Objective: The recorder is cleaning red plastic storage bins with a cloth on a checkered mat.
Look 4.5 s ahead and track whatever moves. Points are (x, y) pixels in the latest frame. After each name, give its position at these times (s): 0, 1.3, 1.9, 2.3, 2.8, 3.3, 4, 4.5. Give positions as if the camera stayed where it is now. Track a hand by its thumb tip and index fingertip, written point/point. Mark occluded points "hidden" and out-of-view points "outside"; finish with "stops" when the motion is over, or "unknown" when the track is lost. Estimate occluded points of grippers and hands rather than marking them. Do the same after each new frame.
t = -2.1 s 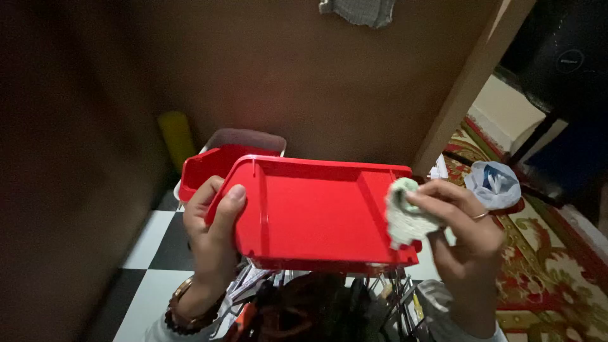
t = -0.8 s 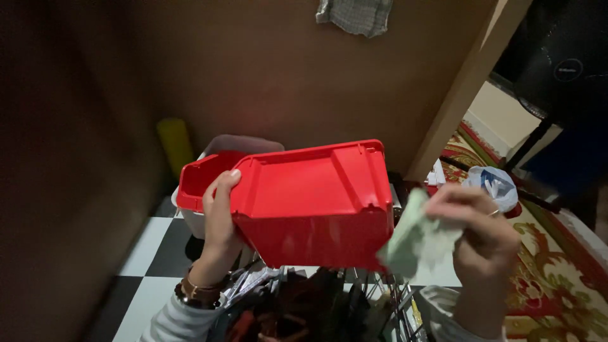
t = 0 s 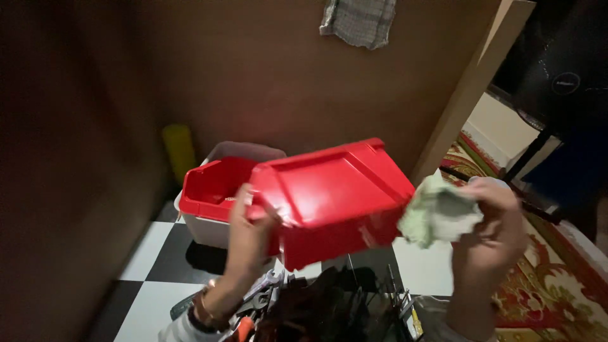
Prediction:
red plastic storage bin: (331, 201) (329, 207) (342, 236) (344, 221) (362, 238) (366, 246) (363, 248) (360, 253)
light green cleaning cloth: (439, 211) (394, 231) (415, 252) (419, 207) (321, 234) (330, 246) (307, 231) (318, 239)
left hand: (279, 209)/(269, 189) (353, 290)/(360, 279) (278, 225)/(275, 183) (310, 225)/(270, 178) (333, 266)/(282, 197) (342, 280)/(291, 202) (318, 253)/(287, 204) (326, 266)/(285, 207)
right hand: (460, 199)/(467, 196) (398, 212)/(409, 190) (449, 268)/(435, 216) (447, 206)/(463, 212) (324, 257)/(324, 216) (335, 260)/(328, 240) (326, 269)/(308, 241) (325, 266)/(310, 241)

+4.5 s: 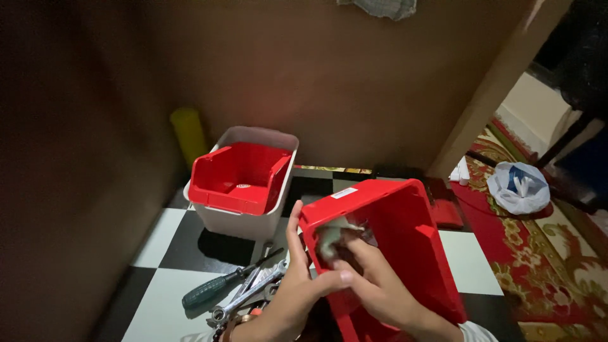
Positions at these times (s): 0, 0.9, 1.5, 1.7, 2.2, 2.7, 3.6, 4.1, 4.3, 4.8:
red plastic storage bin: (383, 258) (386, 238) (380, 254) (382, 252) (390, 259) (379, 244) (364, 256) (357, 229) (350, 213) (327, 205)
light green cleaning cloth: (334, 237) (333, 256) (342, 235) (349, 248) (336, 234) hidden hidden (332, 290) (321, 313) (343, 278)
left hand: (344, 274)/(298, 201) (350, 288)/(289, 204) (360, 280)/(299, 211) (356, 284)/(295, 207) (361, 292)/(303, 210) (374, 311)/(300, 208) (322, 294)/(281, 205) (321, 281)/(268, 191) (314, 307)/(257, 198) (323, 282)/(249, 178)
right hand: (342, 268)/(326, 239) (344, 295)/(325, 278) (342, 258)/(332, 221) (339, 268)/(331, 249) (354, 260)/(352, 245) (387, 215)/(379, 203) (353, 299)/(307, 272) (343, 319)/(302, 272) (334, 312)/(318, 296) (341, 264)/(333, 241)

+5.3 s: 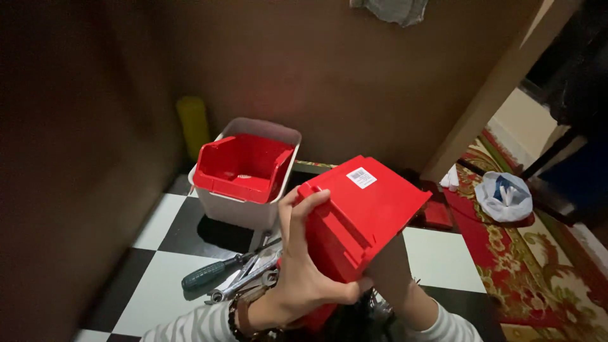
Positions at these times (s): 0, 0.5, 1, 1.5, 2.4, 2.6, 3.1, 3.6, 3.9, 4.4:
red plastic storage bin: (356, 223) (328, 212) (327, 214) (345, 215) (335, 213) (343, 216) (341, 210) (383, 218) (368, 251) (362, 270)
light green cleaning cloth: (361, 235) (381, 205) (397, 196) (368, 211) (327, 232) hidden hidden hidden hidden (477, 193)
left hand: (365, 284)/(321, 190) (342, 249)/(302, 160) (338, 253)/(301, 164) (347, 269)/(311, 177) (328, 249)/(289, 155) (339, 260)/(294, 167) (343, 289)/(278, 198) (357, 298)/(318, 209) (300, 239)/(307, 160) (347, 263)/(327, 233)
right hand: (344, 237)/(348, 209) (360, 238)/(351, 217) (362, 226)/(356, 206) (316, 257)/(316, 230) (323, 273)/(312, 251) (340, 231)/(336, 220) (306, 289)/(304, 262) (412, 256)/(391, 222) (429, 274)/(406, 248) (449, 249)/(479, 199)

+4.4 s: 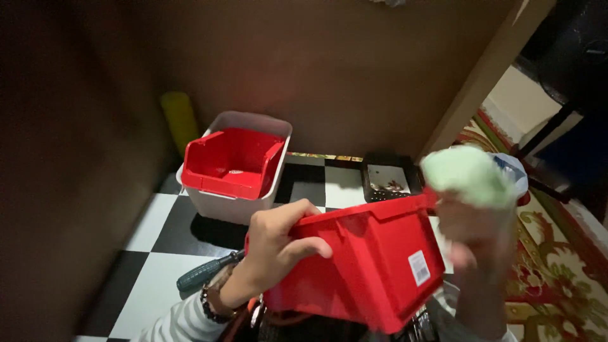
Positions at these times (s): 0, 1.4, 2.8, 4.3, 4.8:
red plastic storage bin: (351, 261) (343, 167) (348, 168) (355, 169) (355, 169)
red plastic storage bin: (232, 163) (232, 163) (232, 163) (288, 138) (349, 257)
light green cleaning cloth: (467, 177) (558, 207) (496, 198) (361, 183) (395, 211)
left hand: (335, 254)/(316, 224) (350, 147)/(349, 126) (317, 191)/(317, 189) (245, 174)/(239, 169) (317, 251)/(305, 164)
right hand: (439, 236)/(470, 183) (573, 192)/(581, 183) (531, 198)/(510, 167) (383, 166)/(366, 167) (399, 240)/(397, 227)

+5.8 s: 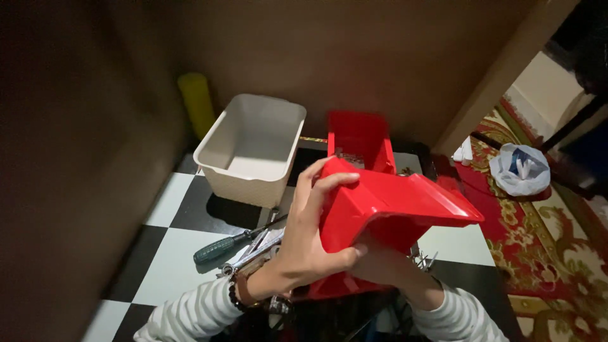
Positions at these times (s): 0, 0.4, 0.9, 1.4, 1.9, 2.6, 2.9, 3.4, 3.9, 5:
red plastic storage bin: (380, 223) (364, 178) (395, 207) (401, 206) (380, 233) (355, 208) (363, 265) (359, 211) (384, 248) (379, 190)
light green cleaning cloth: (358, 223) (347, 243) (338, 254) (389, 212) (421, 196) (449, 194) (404, 246) (454, 235) hidden (338, 293)
left hand: (359, 254)/(349, 176) (341, 219)/(327, 141) (357, 222)/(347, 155) (388, 230)/(359, 162) (388, 247)/(367, 174) (345, 231)/(321, 151) (373, 258)/(360, 180) (326, 202)/(303, 135) (357, 245)/(343, 171) (341, 259)/(302, 167)
right hand: (336, 255)/(325, 229) (358, 241)/(343, 222) (342, 276)/(331, 255) (376, 229)/(375, 205) (420, 206)/(424, 181) (467, 206)/(464, 169) (409, 231)/(420, 205) (448, 213)/(447, 209) (365, 238)/(359, 226) (360, 290)/(342, 267)

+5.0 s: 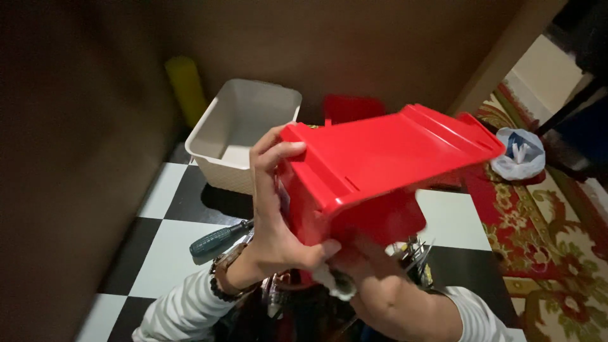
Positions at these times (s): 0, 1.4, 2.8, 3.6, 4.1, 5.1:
red plastic storage bin: (375, 176) (379, 207) (365, 194) (331, 185) (353, 204) (337, 209)
light green cleaning cloth: (334, 280) hidden (324, 274) (351, 193) (358, 204) (409, 175)
left hand: (339, 249)/(298, 153) (345, 236)/(320, 157) (337, 228)/(314, 150) (285, 189)/(264, 117) (303, 189)/(294, 131) (317, 195)/(302, 140)
right hand: (356, 277)/(338, 255) (347, 262)/(334, 246) (365, 287)/(350, 277) (366, 225)/(341, 201) (377, 220)/(359, 205) (395, 198)/(389, 181)

